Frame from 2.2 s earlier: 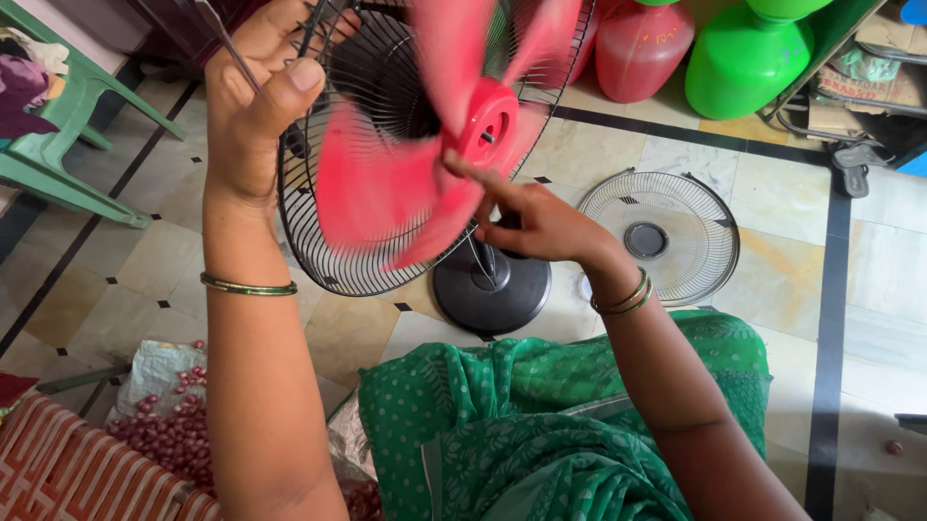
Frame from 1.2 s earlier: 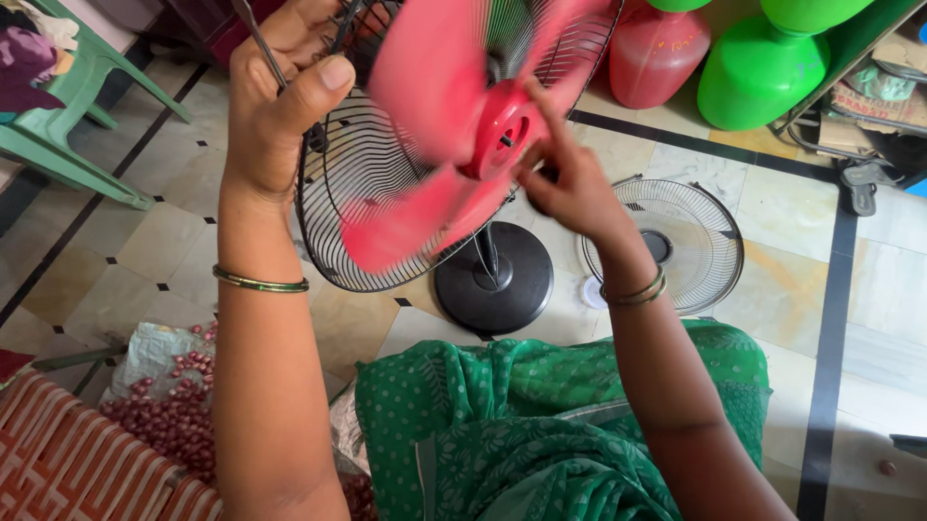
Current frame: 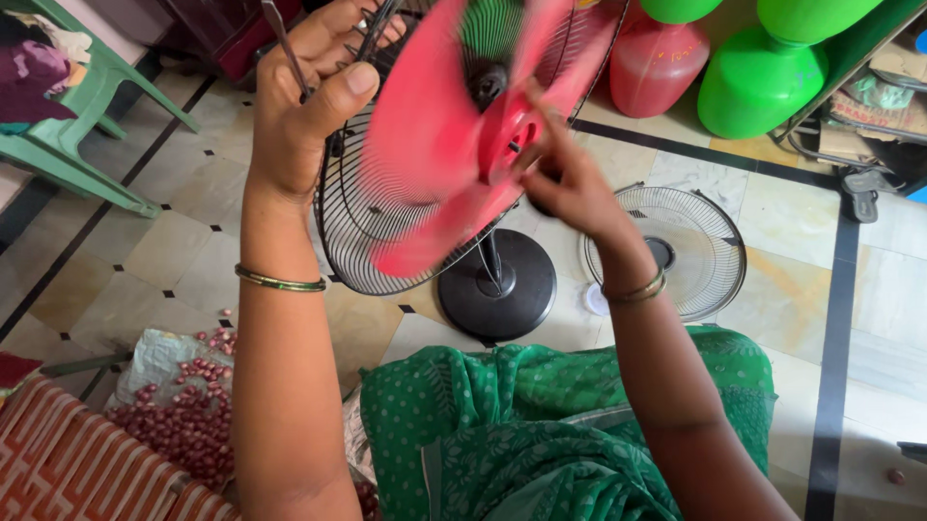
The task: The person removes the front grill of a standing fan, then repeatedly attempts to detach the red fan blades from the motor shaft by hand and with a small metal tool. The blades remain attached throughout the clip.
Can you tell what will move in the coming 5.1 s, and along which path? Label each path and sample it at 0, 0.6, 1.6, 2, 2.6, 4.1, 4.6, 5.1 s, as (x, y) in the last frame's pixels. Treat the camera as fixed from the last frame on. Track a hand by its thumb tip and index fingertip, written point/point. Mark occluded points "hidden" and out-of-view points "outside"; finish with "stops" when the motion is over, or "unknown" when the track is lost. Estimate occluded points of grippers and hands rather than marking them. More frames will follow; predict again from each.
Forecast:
black standing fan with wire guard: (452, 148) (454, 149) (457, 145) (463, 147) (464, 147) (495, 164) (543, 114) (531, 117)
red fan blades: (495, 133) (494, 134) (500, 133) (507, 136) (503, 135) (580, 96) stops
black plastic blade cap: (547, 171) (544, 178) (549, 179) (528, 163) (519, 180) (599, 261) (724, 226) (698, 226)
left hand: (363, 81)/(376, 15) (354, 78)/outside (358, 80)/(370, 6) (367, 80)/outside (373, 81)/outside (380, 37)/(414, 36) (490, 171)/(462, 135) (505, 154)/(482, 142)
right hand: (530, 184)/(531, 109) (509, 178)/(519, 161) (520, 162)/(531, 156) (511, 150)/(525, 151) (522, 136)/(512, 167) (563, 240)/(575, 244) (705, 181)/(702, 196) (677, 186)/(679, 210)

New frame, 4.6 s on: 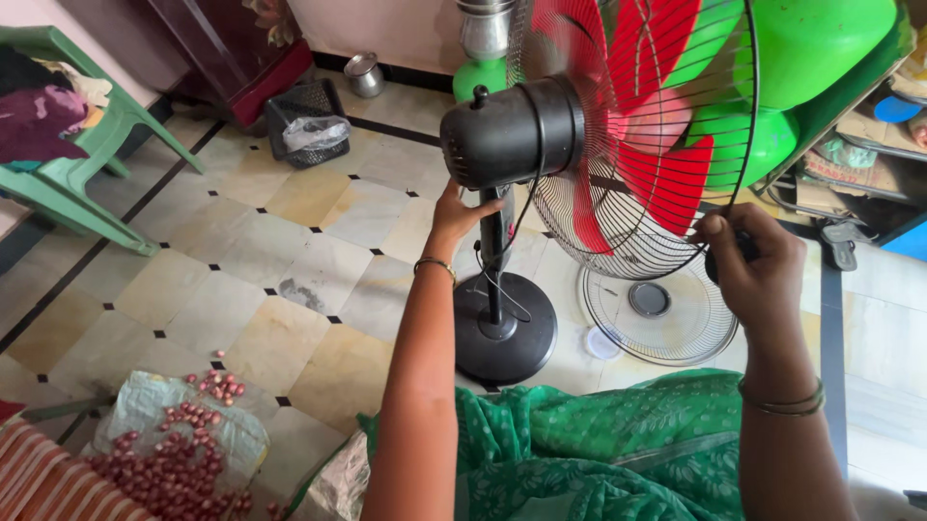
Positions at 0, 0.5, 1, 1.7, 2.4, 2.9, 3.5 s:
black standing fan with wire guard: (558, 152) (546, 155) (541, 150) (507, 174) (517, 176) (535, 182) (526, 175)
black plastic blade cap: (729, 253) (704, 254) (695, 221) (687, 176) (681, 145) (707, 243) (623, 291)
left hand: (498, 205)/(472, 171) (513, 190)/(490, 178) (506, 189)/(481, 175) (492, 206)/(488, 186) (477, 248)/(468, 229) (491, 259)/(481, 254) (484, 300)/(517, 286)
right hand: (710, 213)/(707, 227) (684, 217)/(686, 239) (654, 220)/(656, 220) (612, 73)/(610, 20) (697, 100)/(700, 90) (720, 196)/(728, 200) (628, 270)/(620, 262)

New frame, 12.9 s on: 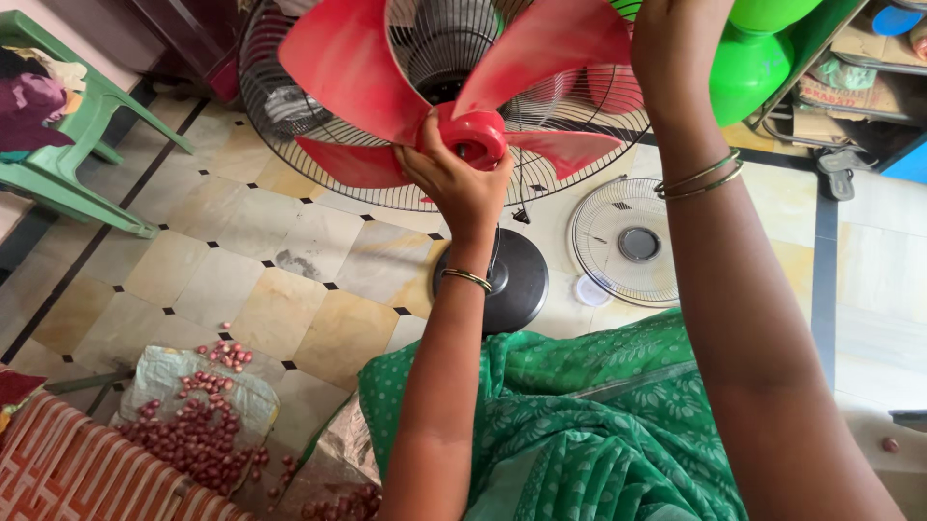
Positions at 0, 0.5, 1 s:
left hand: (506, 147)/(441, 112) (506, 126)/(412, 132) (472, 152)/(481, 119)

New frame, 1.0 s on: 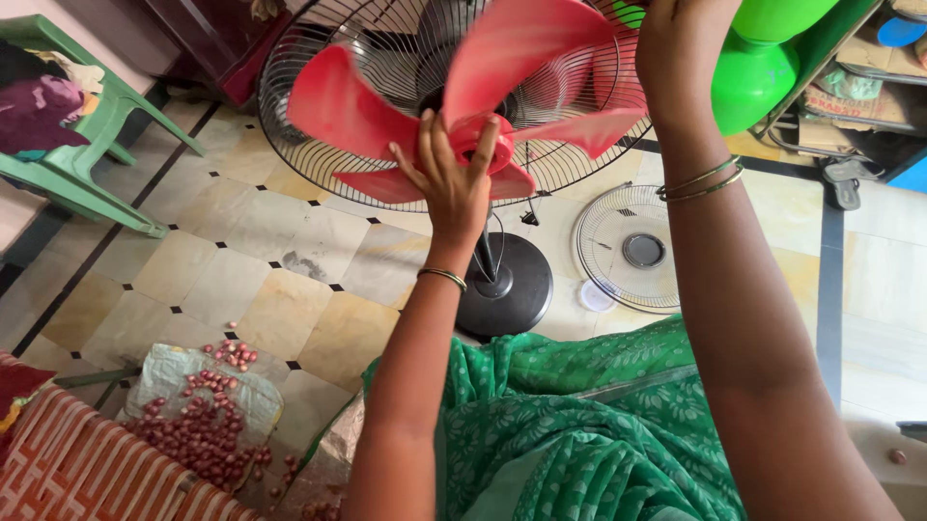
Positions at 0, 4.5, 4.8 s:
left hand: (478, 152)/(488, 119) (518, 240)/(532, 215) (499, 176)/(511, 140)
right hand: outside (685, 8)/(691, 31) (696, 7)/(704, 23)

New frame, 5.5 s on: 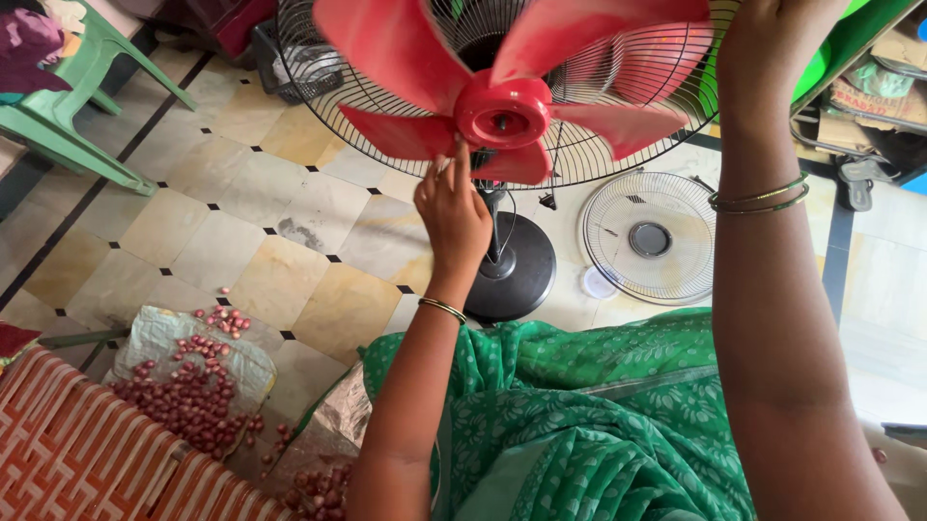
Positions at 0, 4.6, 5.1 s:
red fan blades: (501, 107) (533, 28) (570, 38)
left hand: (472, 188)/(460, 136) (540, 69)/(542, 11) (563, 76)/(574, 21)

